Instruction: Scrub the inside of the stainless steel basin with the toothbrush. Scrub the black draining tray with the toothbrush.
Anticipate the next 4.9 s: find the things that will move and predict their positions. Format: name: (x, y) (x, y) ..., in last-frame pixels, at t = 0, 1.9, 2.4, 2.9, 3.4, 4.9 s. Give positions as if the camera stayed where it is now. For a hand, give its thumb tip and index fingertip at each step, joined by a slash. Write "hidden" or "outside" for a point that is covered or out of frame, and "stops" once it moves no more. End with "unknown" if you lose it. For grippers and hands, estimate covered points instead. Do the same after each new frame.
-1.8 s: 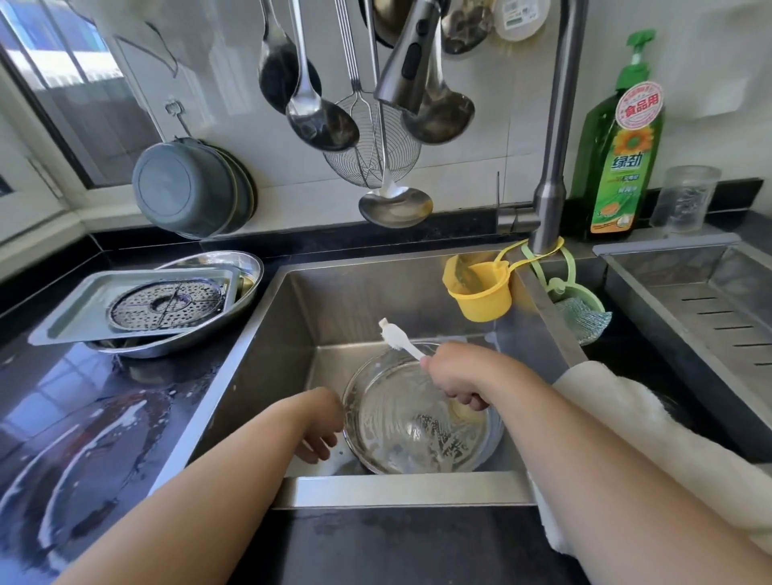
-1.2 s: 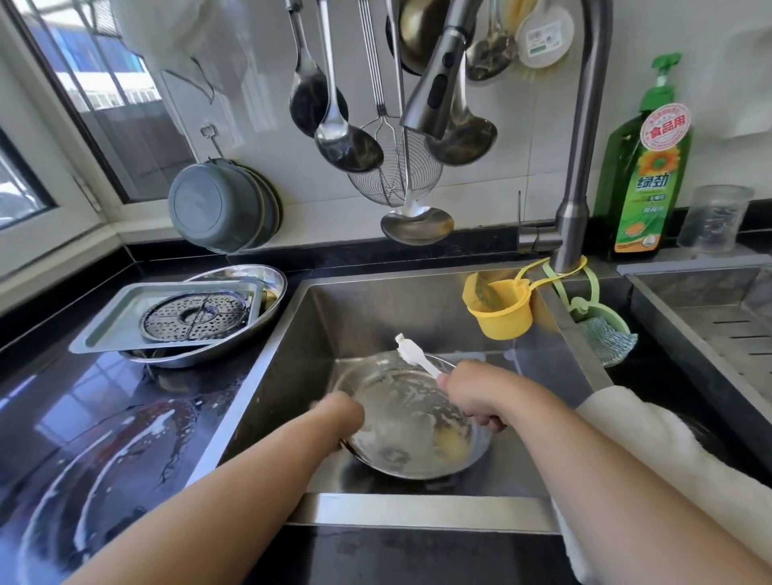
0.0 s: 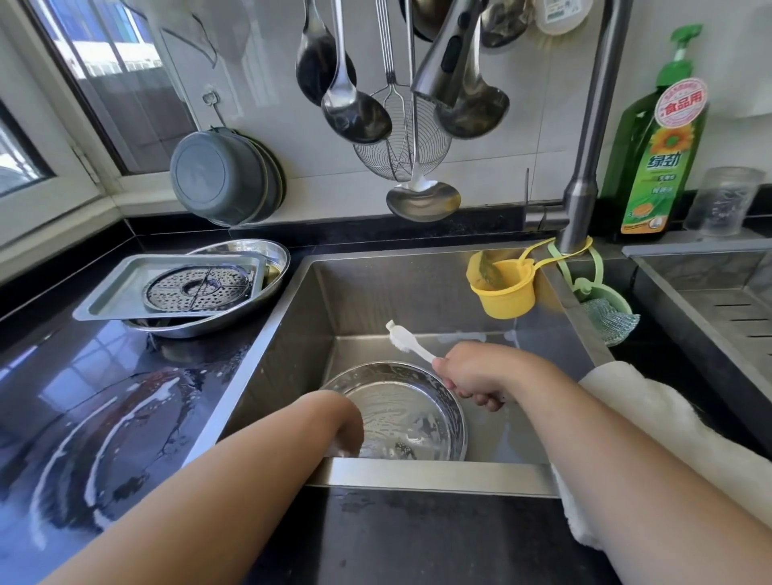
white toothbrush: (415, 346) (377, 251) (429, 283) (433, 294) (415, 281) (404, 293)
round stainless steel basin: (390, 427) (373, 427) stops
black perforated draining tray: (199, 288) (242, 274) (367, 326) (355, 329) (357, 320) (371, 337)
left hand: (347, 441)/(333, 444) (161, 267)/(184, 266) (328, 333)/(330, 319) (316, 311)/(331, 311) (312, 323)/(327, 316) (337, 316)/(349, 308)
right hand: (439, 357)/(451, 383) (402, 275)/(403, 295) (443, 301)/(440, 310) (449, 311)/(446, 323) (432, 297)/(423, 274) (423, 302)/(404, 280)

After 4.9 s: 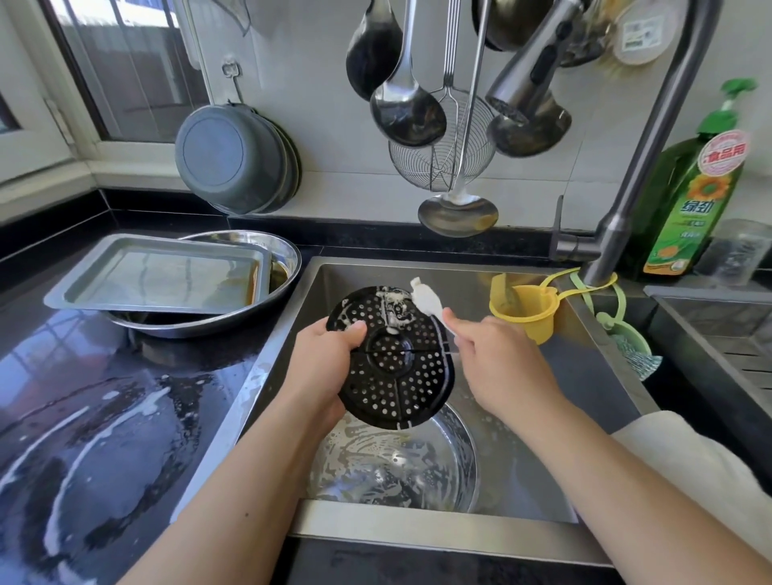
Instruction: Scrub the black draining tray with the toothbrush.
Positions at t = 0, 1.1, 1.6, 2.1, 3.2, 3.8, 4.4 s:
white toothbrush: (439, 314) (404, 330) (412, 326) (413, 330) (437, 314) (443, 314) (423, 323)
black perforated draining tray: (390, 356) (386, 349) (384, 346) (377, 343) (370, 332) (369, 332) (383, 338)
left hand: (362, 332)/(375, 323) (357, 327)/(369, 318) (352, 325)/(365, 315) (346, 322)/(355, 310) (338, 314)/(350, 303) (338, 312)/(349, 299) (347, 312)/(361, 301)
right hand: (461, 326)/(438, 299) (433, 342)/(411, 318) (441, 339)/(418, 314) (442, 342)/(418, 319) (461, 331)/(446, 303) (465, 332)/(451, 309) (449, 338)/(433, 318)

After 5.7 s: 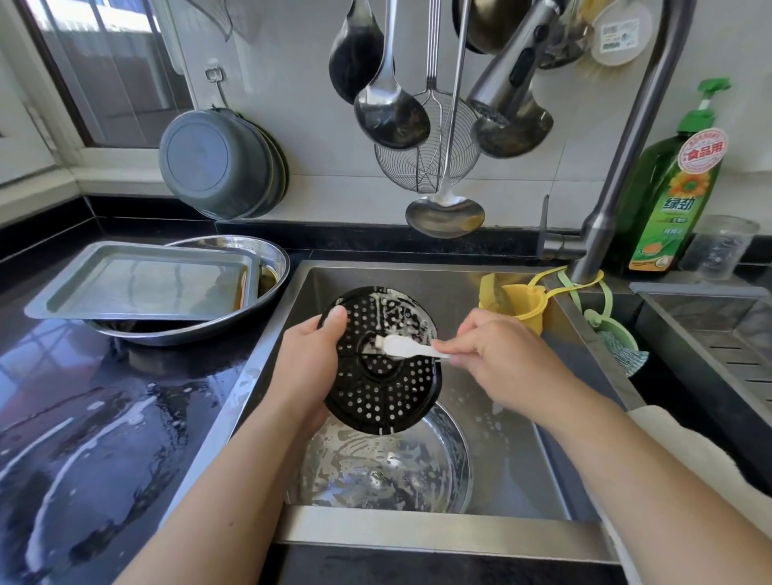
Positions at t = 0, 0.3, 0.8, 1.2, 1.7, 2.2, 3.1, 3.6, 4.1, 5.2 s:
white toothbrush: (420, 350) (416, 347) (401, 348) (397, 336) (425, 317) (437, 306) (421, 308) (383, 327) (409, 317) (394, 338)
black perforated draining tray: (380, 358) (379, 356) (391, 362) (392, 346) (404, 345) (409, 351) (401, 353) (413, 358) (414, 366) (409, 365)
left hand: (341, 310)/(363, 321) (339, 311)/(361, 322) (348, 314)/(374, 325) (360, 319)/(380, 320) (368, 357)/(389, 334) (364, 344)/(385, 322) (361, 334)/(386, 314) (368, 333)/(391, 322) (372, 345)/(388, 323) (370, 354)/(377, 314)
right hand: (442, 349)/(426, 340) (435, 342)/(425, 339) (418, 350)/(411, 354) (421, 347)/(404, 331) (444, 331)/(432, 309) (458, 321)/(448, 299) (438, 330)/(428, 300) (408, 347)/(392, 316) (428, 334)/(416, 309) (417, 349)/(398, 324)

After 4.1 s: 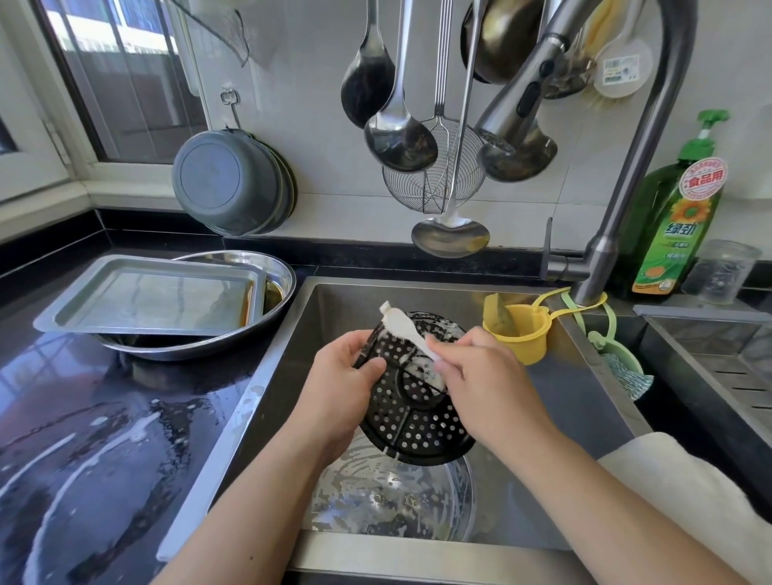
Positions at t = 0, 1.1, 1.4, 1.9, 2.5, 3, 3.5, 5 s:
white toothbrush: (415, 337) (399, 358) (407, 358) (398, 360) (417, 351) (401, 354) (428, 336) (433, 333)
black perforated draining tray: (419, 386) (414, 386) (408, 380) (411, 385) (400, 378) (409, 377) (408, 376) (403, 369)
left hand: (377, 364)/(393, 343) (375, 373)/(383, 333) (366, 371)/(377, 337) (370, 370)/(391, 347) (356, 365)/(380, 340) (365, 365)/(388, 342) (363, 363)/(388, 337) (356, 353)/(380, 330)
right hand: (433, 355)/(422, 328) (422, 369)/(404, 344) (429, 368)/(413, 346) (417, 370)/(400, 347) (439, 364)/(424, 338) (423, 366)/(408, 340) (447, 351)/(438, 326) (453, 350)/(446, 326)

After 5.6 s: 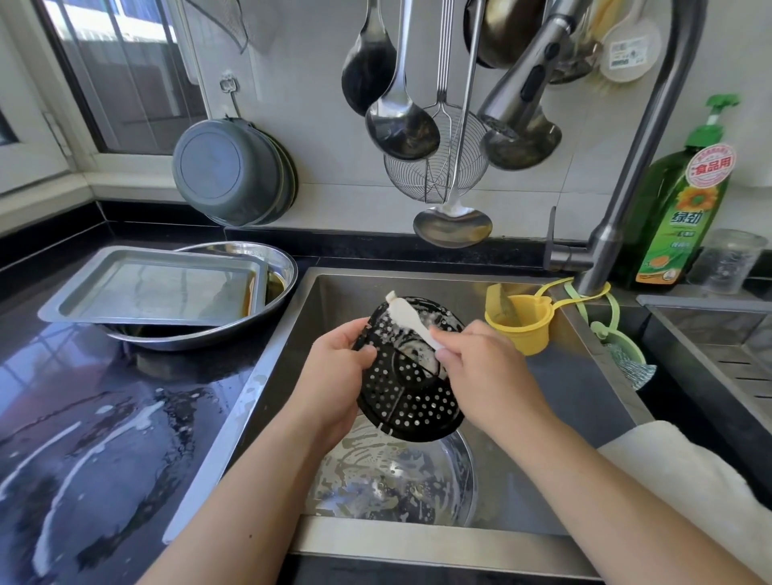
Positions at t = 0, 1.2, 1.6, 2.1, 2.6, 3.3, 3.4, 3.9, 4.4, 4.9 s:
white toothbrush: (419, 327) (401, 343) (449, 305) (468, 282) (450, 295) (430, 303) (427, 302) (400, 330) (405, 323) (426, 327)
black perforated draining tray: (414, 368) (410, 372) (365, 330) (356, 288) (354, 284) (393, 301) (395, 302) (376, 302) (383, 302) (376, 311)
left hand: (368, 357)/(395, 330) (367, 359)/(390, 334) (324, 345)/(331, 315) (358, 332)/(359, 300) (335, 311)/(343, 291) (379, 331)/(379, 299) (385, 336)/(386, 304) (369, 330)/(366, 297) (379, 337)/(380, 305) (361, 331)/(361, 303)
right hand: (440, 342)/(427, 318) (425, 355)/(409, 329) (471, 325)/(463, 300) (486, 311)/(478, 285) (470, 319)/(460, 295) (445, 333)/(437, 289) (442, 333)/(436, 287) (415, 356)/(406, 314) (419, 351)/(411, 308) (444, 348)/(430, 314)

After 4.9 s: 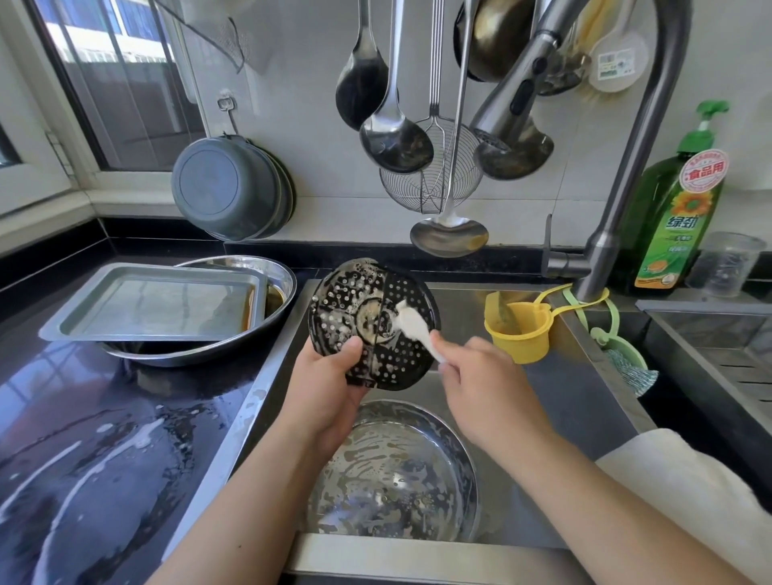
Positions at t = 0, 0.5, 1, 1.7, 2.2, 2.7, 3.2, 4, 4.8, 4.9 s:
white toothbrush: (425, 338) (392, 356) (412, 347) (433, 337) (402, 373) (407, 374) (426, 370) (394, 377) (449, 337) (429, 359)
black perforated draining tray: (374, 323) (366, 312) (367, 312) (369, 310) (367, 309) (363, 309) (375, 311) (357, 300) (362, 306) (359, 307)
left hand: (360, 343)/(359, 315) (350, 334)/(351, 307) (349, 333)/(349, 307) (348, 332)/(347, 305) (345, 331)/(347, 306) (341, 331)/(345, 305) (348, 331)/(353, 305) (330, 323)/(337, 300) stops
right hand: (443, 359)/(428, 325) (415, 374)/(394, 339) (433, 366)/(415, 332) (453, 355)/(433, 341) (424, 386)/(430, 411) (430, 387)/(431, 407) (452, 377)/(462, 397) (417, 388)/(428, 412) (470, 351)/(466, 371) (449, 372)/(453, 393)

